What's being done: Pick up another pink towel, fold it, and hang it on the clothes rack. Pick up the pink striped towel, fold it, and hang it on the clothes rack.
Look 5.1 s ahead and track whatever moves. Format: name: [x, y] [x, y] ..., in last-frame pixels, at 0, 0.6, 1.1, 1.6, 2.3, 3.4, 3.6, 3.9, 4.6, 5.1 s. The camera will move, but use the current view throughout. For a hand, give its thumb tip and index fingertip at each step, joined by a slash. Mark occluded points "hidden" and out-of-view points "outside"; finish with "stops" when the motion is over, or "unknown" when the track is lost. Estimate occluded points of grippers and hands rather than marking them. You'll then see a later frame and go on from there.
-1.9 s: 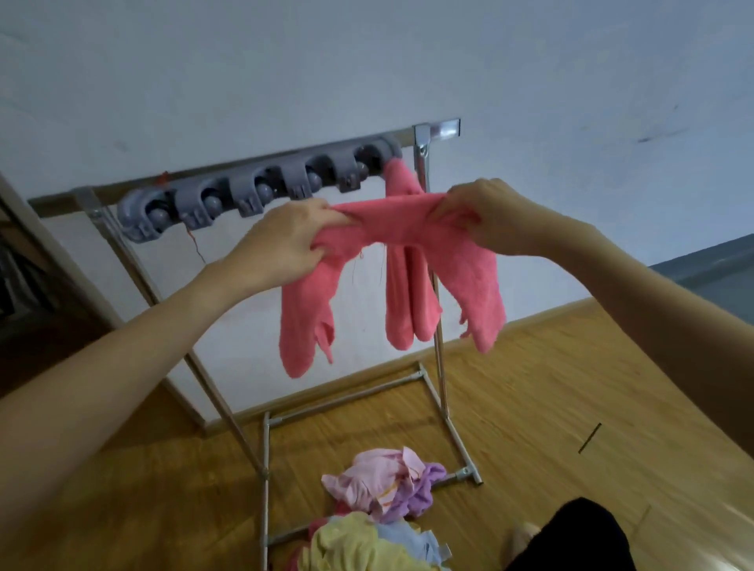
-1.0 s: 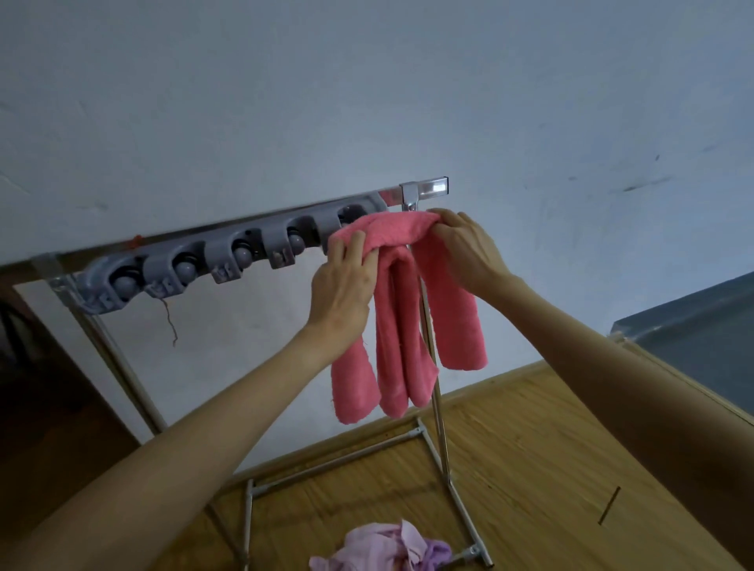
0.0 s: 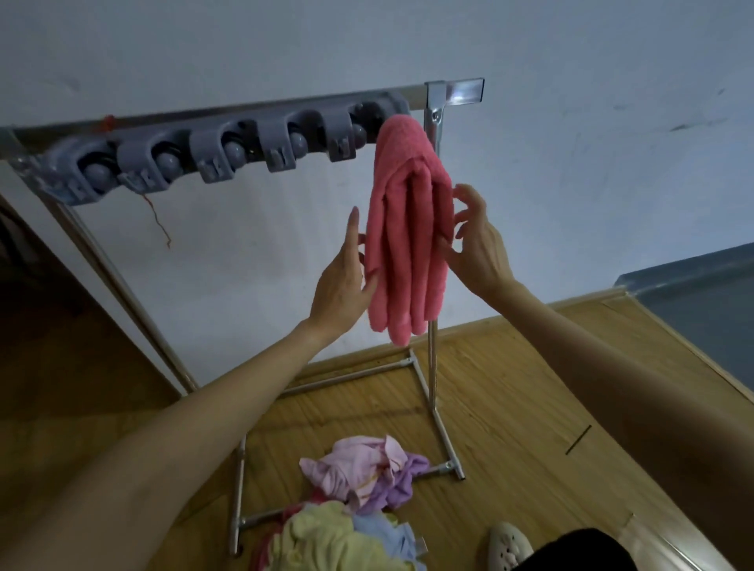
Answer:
coral pink towel: [406, 188] [438, 232] stops
light pink striped towel: [357, 469] [357, 469] [357, 469] [357, 469] [353, 463] [311, 509] [299, 533] [306, 537] [301, 558] outside
left hand: [382, 266]/[359, 210] [359, 370]/[359, 333] [300, 560]/[295, 536] [345, 528]/[343, 517] [331, 484]/[331, 489] [252, 517]/[255, 512] outside/[276, 521] outside/[298, 558] [185, 489]/[193, 506] [163, 479]/[179, 488]
right hand: [441, 236]/[452, 189] [430, 318]/[434, 313] [398, 515]/[395, 493] [399, 510]/[387, 484] [400, 486]/[396, 473] [315, 446]/[302, 455] [279, 439]/[264, 448] [273, 435]/[254, 441] [356, 466]/[351, 457] outside

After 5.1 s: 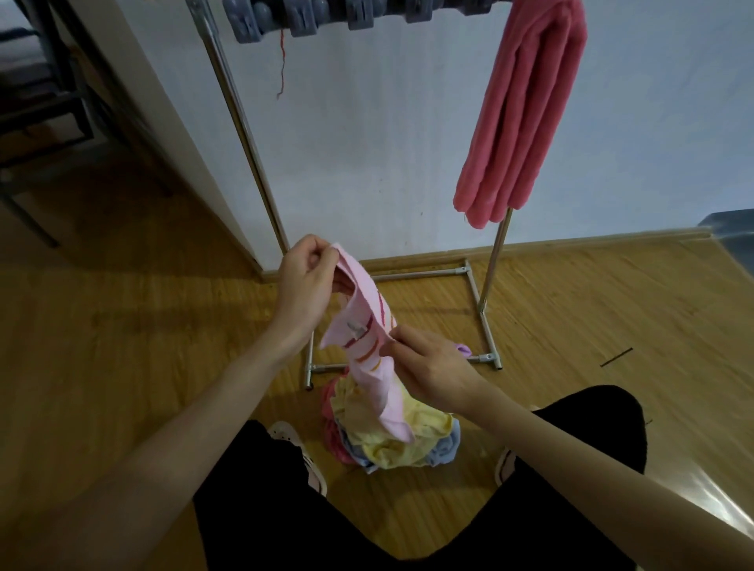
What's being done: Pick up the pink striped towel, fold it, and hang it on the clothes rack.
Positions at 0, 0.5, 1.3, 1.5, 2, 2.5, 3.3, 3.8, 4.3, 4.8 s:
light pink striped towel: [369, 341] [372, 330] [370, 333] [376, 343] [391, 303] [395, 307] [405, 321] [408, 343] [421, 336] [408, 334]
left hand: [332, 246]/[339, 257] [347, 235]/[353, 251] [314, 242]/[312, 253] [317, 273]/[304, 283] [311, 185]/[300, 204] [326, 209]/[312, 234] [350, 264]/[369, 238] [371, 328]/[410, 318] [415, 270]/[415, 270] [438, 220]/[418, 228]
right hand: [396, 355]/[386, 350] [341, 337]/[369, 325] [419, 291]/[427, 289] [422, 283]/[427, 281] [451, 185]/[456, 188] [456, 196]/[468, 200] [443, 201]/[441, 201] [423, 223]/[417, 220] [440, 210]/[439, 207] [433, 214]/[428, 206]

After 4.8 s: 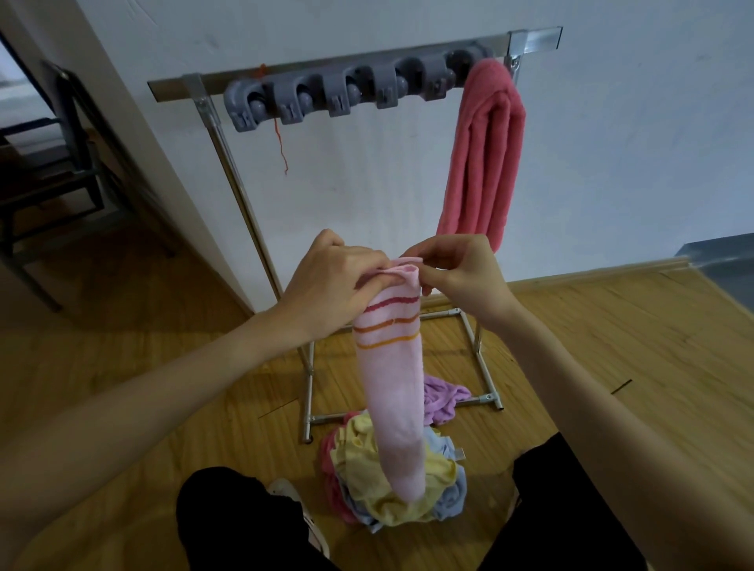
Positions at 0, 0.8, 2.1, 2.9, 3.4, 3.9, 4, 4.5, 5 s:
light pink striped towel: [392, 374] [387, 356] [389, 348] [418, 323] [403, 184] [427, 90] [434, 79] [437, 83] [432, 179]
left hand: [407, 271]/[393, 278] [373, 318]/[341, 257] [422, 323]/[410, 330] [372, 316]/[390, 314] [371, 196]/[381, 177] [385, 115]/[398, 73] [394, 109]/[408, 64] [419, 97]/[424, 65] [418, 153]/[436, 126]
right hand: [404, 265]/[401, 259] [391, 271]/[407, 236] [449, 364]/[436, 321] [475, 314]/[464, 294] [462, 185]/[425, 178] [451, 106]/[436, 99] [461, 102]/[451, 83] [458, 106]/[448, 82] [449, 147]/[448, 114]

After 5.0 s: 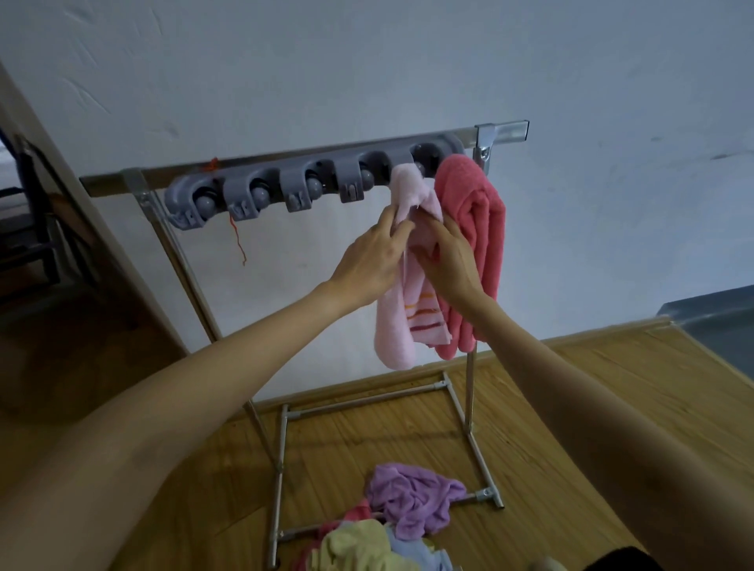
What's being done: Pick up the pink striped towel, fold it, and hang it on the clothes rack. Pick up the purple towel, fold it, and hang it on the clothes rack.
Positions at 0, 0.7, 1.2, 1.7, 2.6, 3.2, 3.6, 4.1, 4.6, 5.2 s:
light pink striped towel: [408, 259] [389, 272] [389, 276] [398, 285] stops
purple towel: [412, 497] [412, 497] [412, 497] [412, 497] [412, 497] [412, 497] [402, 487] [387, 507] [391, 527] [399, 499]
left hand: [388, 251]/[406, 223] [366, 314]/[357, 314] [375, 331]/[363, 332] [397, 342]/[393, 334] [360, 547]/[359, 535] [404, 527]/[397, 530] [380, 508]/[379, 511] [380, 501]/[377, 498] [360, 452]/[353, 450] [372, 527]/[378, 514]
right hand: [422, 243]/[418, 209] [420, 272]/[424, 269] [408, 314]/[418, 327] [411, 312]/[427, 329] [428, 544]/[424, 512] [433, 534]/[421, 504] [412, 531]/[411, 525] [400, 547]/[403, 540] [369, 487]/[395, 494] [362, 418]/[389, 431]

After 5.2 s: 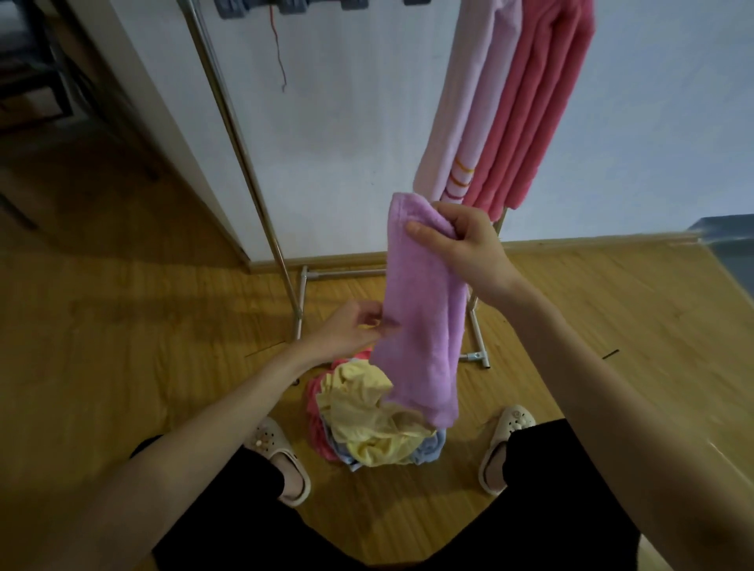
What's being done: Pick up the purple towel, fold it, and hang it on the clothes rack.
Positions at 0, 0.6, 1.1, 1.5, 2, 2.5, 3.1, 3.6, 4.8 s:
purple towel: [422, 312] [395, 336] [368, 331] [363, 352] [366, 341] [379, 347] [390, 270] [389, 280] [400, 312]
left hand: [397, 328]/[402, 321] [338, 261]/[341, 285] [312, 226]/[326, 243] [308, 225]/[323, 242] [312, 221]/[328, 238] [313, 265]/[312, 260] [326, 110]/[336, 109] [364, 196]/[430, 167] [412, 226]/[401, 227]
right hand: [408, 224]/[428, 244] [445, 239]/[462, 255] [409, 310]/[404, 310] [357, 334]/[353, 339] [353, 310]/[370, 331] [406, 272]/[412, 279] [482, 144]/[477, 139] [476, 158]/[473, 130] [440, 199]/[448, 170]

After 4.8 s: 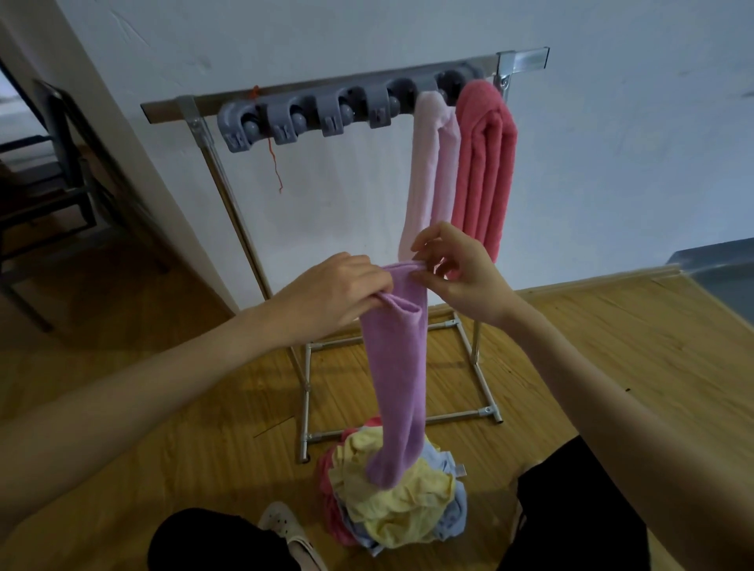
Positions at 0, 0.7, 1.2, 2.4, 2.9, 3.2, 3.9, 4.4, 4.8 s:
purple towel: [397, 371] [389, 357] [392, 352] [409, 373] [387, 384] [392, 400] [399, 358] [413, 284] [424, 121]
left hand: [392, 297]/[384, 297] [391, 262]/[383, 265] [392, 231]/[383, 228] [389, 362]/[375, 371] [414, 354]/[409, 361] [408, 359]/[409, 365] [377, 337]/[386, 317] [365, 294]/[389, 291] [365, 145]/[392, 115]
right hand: [414, 271]/[417, 249] [406, 262]/[403, 246] [411, 239]/[415, 213] [491, 335]/[508, 318] [435, 391]/[405, 355] [406, 384]/[401, 380] [457, 355]/[435, 324] [461, 282]/[434, 283] [484, 127]/[446, 126]

